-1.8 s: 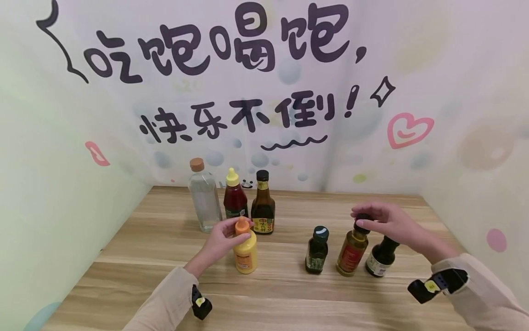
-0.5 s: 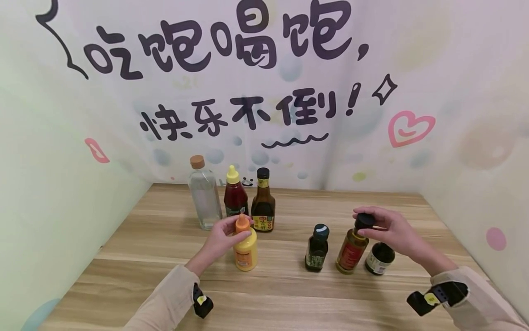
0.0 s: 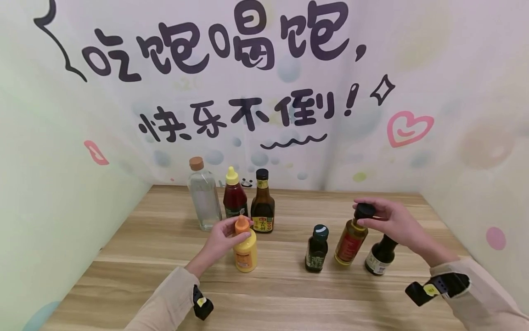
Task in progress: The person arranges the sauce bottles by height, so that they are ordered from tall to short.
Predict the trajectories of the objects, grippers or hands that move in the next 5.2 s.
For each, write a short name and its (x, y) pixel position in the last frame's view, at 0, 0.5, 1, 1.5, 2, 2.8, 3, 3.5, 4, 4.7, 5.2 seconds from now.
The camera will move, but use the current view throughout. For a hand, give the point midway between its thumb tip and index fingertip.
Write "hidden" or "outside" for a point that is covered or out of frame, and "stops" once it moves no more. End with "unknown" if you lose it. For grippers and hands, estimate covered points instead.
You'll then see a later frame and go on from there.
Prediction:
red-label oil bottle with black cap: (352, 237) (349, 223) (330, 208) (305, 202) (294, 204) (289, 208) stops
right hand: (354, 212) (348, 196) (325, 181) (301, 175) (290, 180) (284, 185) (283, 185) (284, 185) (292, 184) (324, 192) (362, 203)

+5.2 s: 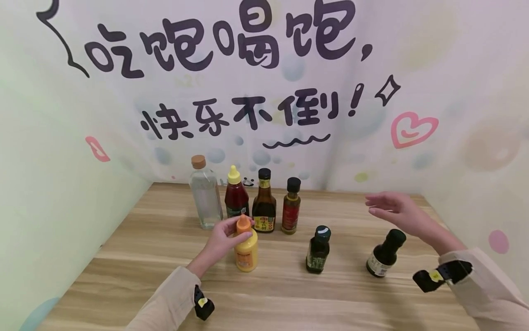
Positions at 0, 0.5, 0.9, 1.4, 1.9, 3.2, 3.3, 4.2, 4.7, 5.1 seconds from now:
yellow squeeze bottle with orange cap: (246, 246) (246, 247) (246, 247) (247, 247) (246, 247) (247, 246) (246, 246) (272, 229) (286, 226) (298, 228)
small dark bottle with white label: (384, 255) (384, 255) (388, 255) (391, 256) stops
left hand: (251, 225) (251, 225) (251, 225) (251, 226) (252, 226) (250, 227) (250, 226) (279, 208) (296, 207) (306, 208)
right hand: (366, 205) (378, 226) (380, 238) stops

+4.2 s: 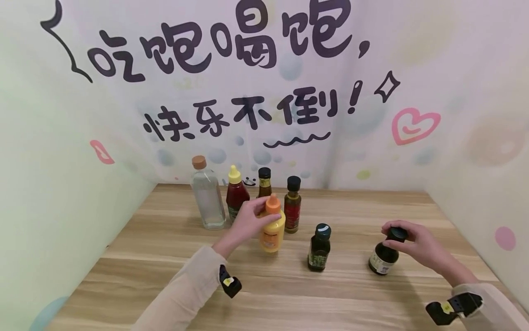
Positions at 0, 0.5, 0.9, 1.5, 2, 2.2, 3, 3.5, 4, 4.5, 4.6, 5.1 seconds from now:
yellow squeeze bottle with orange cap: (272, 227) (285, 225) (298, 226) (309, 218) (316, 213) (315, 211) (316, 208) (316, 209) (318, 209) (321, 203) stops
left hand: (279, 206) (296, 205) (306, 206) (317, 203) (325, 200) (324, 198) (326, 198) (325, 198) (322, 197) (321, 207) (322, 211) (326, 224)

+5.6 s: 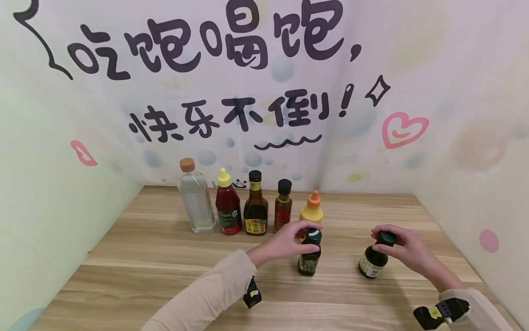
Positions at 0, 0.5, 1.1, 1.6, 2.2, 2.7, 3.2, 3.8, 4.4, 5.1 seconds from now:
small dark bottle with green label: (310, 254) (310, 253) (310, 253) (309, 254) (317, 245) (323, 230) (330, 233) (336, 228) stops
left hand: (319, 237) (320, 237) (318, 238) (319, 240) (327, 232) (331, 216) (339, 218) (344, 215) (346, 213) (345, 209)

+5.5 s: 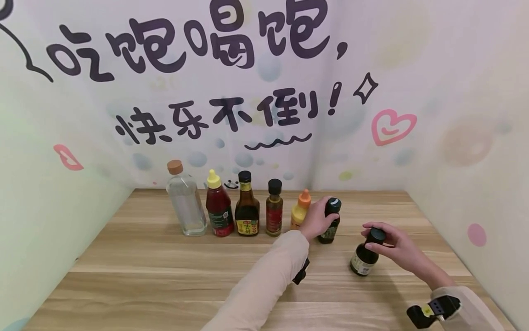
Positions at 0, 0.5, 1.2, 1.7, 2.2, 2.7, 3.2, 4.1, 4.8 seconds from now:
small dark bottle with white label: (366, 254) (366, 254) (370, 247) (368, 229) (359, 224) (351, 224) stops
left hand: (336, 206) (335, 206) (335, 206) (335, 207) (335, 207) (335, 207) (335, 207) (334, 206) (327, 213)
right hand: (364, 234) (365, 235) (366, 227) (365, 208) (355, 204) (347, 204) (348, 205) (348, 204) (361, 201)

